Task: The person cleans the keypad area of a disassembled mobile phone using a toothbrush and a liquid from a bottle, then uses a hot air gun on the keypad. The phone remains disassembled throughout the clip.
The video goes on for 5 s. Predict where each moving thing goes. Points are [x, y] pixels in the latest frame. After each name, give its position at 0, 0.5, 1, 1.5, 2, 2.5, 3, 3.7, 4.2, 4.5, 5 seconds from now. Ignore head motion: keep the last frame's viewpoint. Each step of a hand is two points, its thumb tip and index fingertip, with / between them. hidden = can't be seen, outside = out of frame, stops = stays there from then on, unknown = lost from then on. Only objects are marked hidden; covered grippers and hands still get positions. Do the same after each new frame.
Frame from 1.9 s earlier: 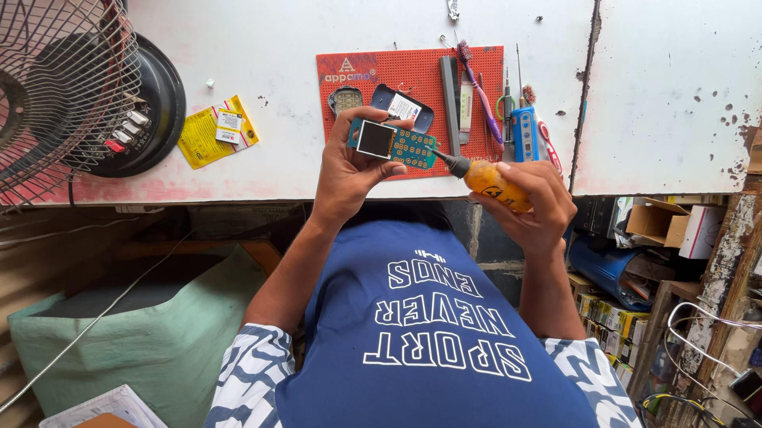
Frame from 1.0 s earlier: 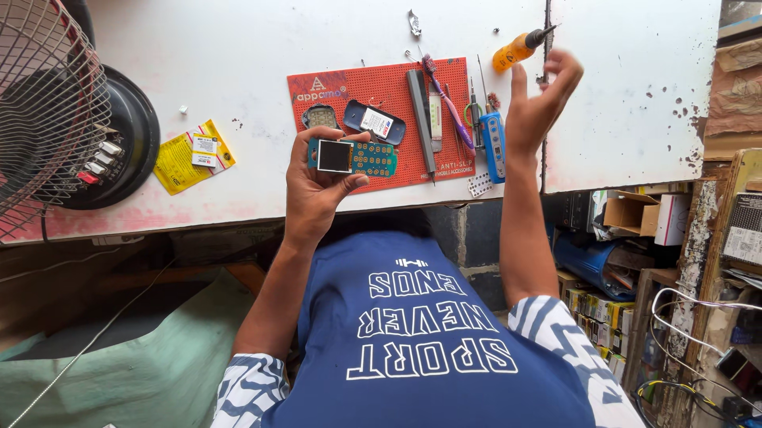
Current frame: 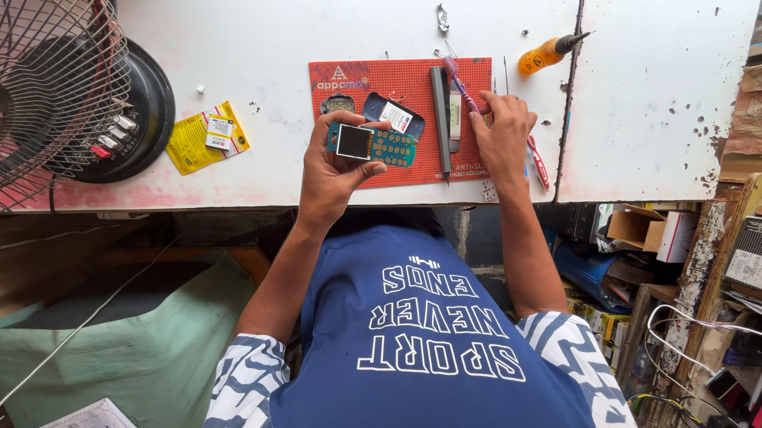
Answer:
green phone circuit board with screen: [371, 145] [362, 139] [368, 147] [372, 153] [373, 152] [373, 153] [378, 145] [390, 122] [394, 117] [383, 110] [385, 114]
purple toothbrush: [466, 97] [453, 136] [445, 152] [428, 178] [442, 150] [437, 189] [462, 157] [440, 155] [457, 125] [439, 131] [447, 140]
left hand: [384, 165]/[361, 120] [375, 159]/[351, 116] [379, 163]/[358, 121] [383, 169]/[365, 128] [382, 172]/[369, 130] [381, 168]/[369, 128] [388, 167]/[376, 123] [395, 143]/[390, 95] [396, 133]/[396, 90] [390, 131]/[388, 88] [386, 129]/[383, 86]
right hand: [473, 112]/[480, 96] [477, 159]/[474, 139] [461, 174]/[451, 160] [457, 171]/[447, 157] [459, 174]/[447, 161] [468, 182]/[457, 169] [473, 181]/[467, 167] [467, 153]/[461, 138] [464, 148]/[458, 132] [460, 143]/[454, 126] [457, 154]/[452, 138]

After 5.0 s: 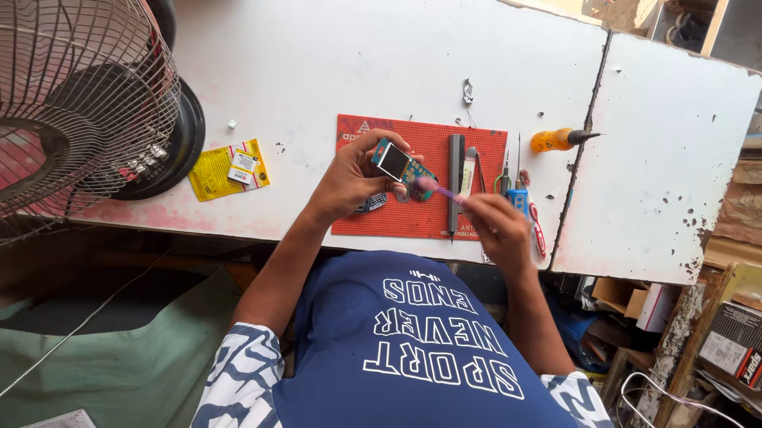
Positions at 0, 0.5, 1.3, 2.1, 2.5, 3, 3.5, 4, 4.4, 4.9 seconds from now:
green phone circuit board with screen: [404, 169] [397, 158] [453, 171] [620, 240] [629, 256] [612, 248] [615, 254] [619, 240] outside outside
purple toothbrush: [457, 199] [453, 195] [548, 242] stops
left hand: [403, 182]/[405, 144] [403, 184]/[401, 142] [452, 187]/[454, 149] [623, 252]/[622, 222] [632, 267]/[631, 241] [615, 257]/[614, 232] [622, 263]/[616, 237] [624, 250]/[619, 224] outside outside
right hand: [464, 209]/[461, 195] [464, 211]/[462, 195] [530, 205]/[540, 199] outside outside outside outside outside outside outside

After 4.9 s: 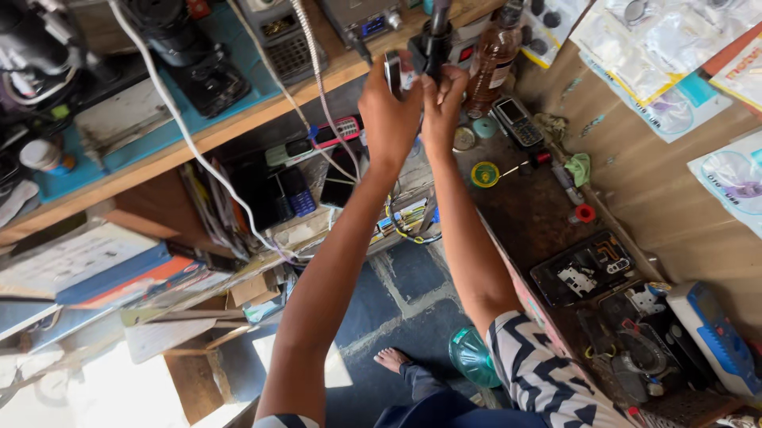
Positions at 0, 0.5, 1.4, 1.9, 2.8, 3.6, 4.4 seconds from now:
green phone circuit board with screen: [393, 74] [421, 69] [400, 94] outside outside outside outside
black taped hot air gun: [437, 42] [436, 43] [470, 84] [344, 348] outside outside outside
left hand: [417, 81]/[402, 59] [431, 77]/[419, 41] [438, 98]/[401, 75] outside outside outside outside
right hand: [426, 76]/[439, 66] [429, 82]/[443, 68] [459, 113]/[467, 89] [345, 358]/[338, 332] outside outside outside

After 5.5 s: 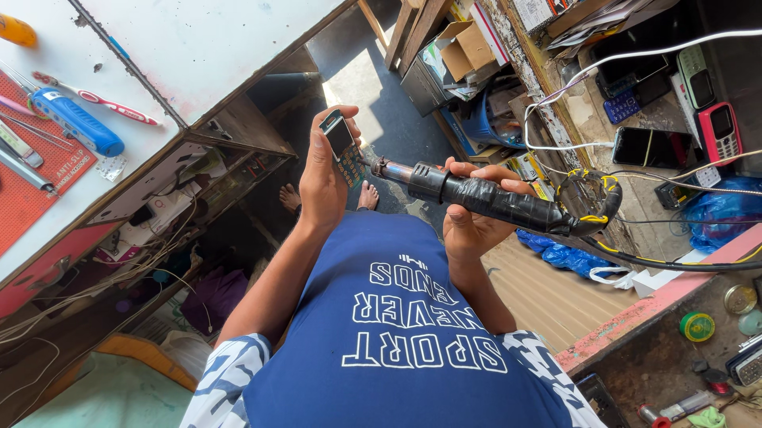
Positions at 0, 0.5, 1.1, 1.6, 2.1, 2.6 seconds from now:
black taped hot air gun: [479, 197] [476, 201] [469, 202] [470, 193] [470, 183] [473, 185]

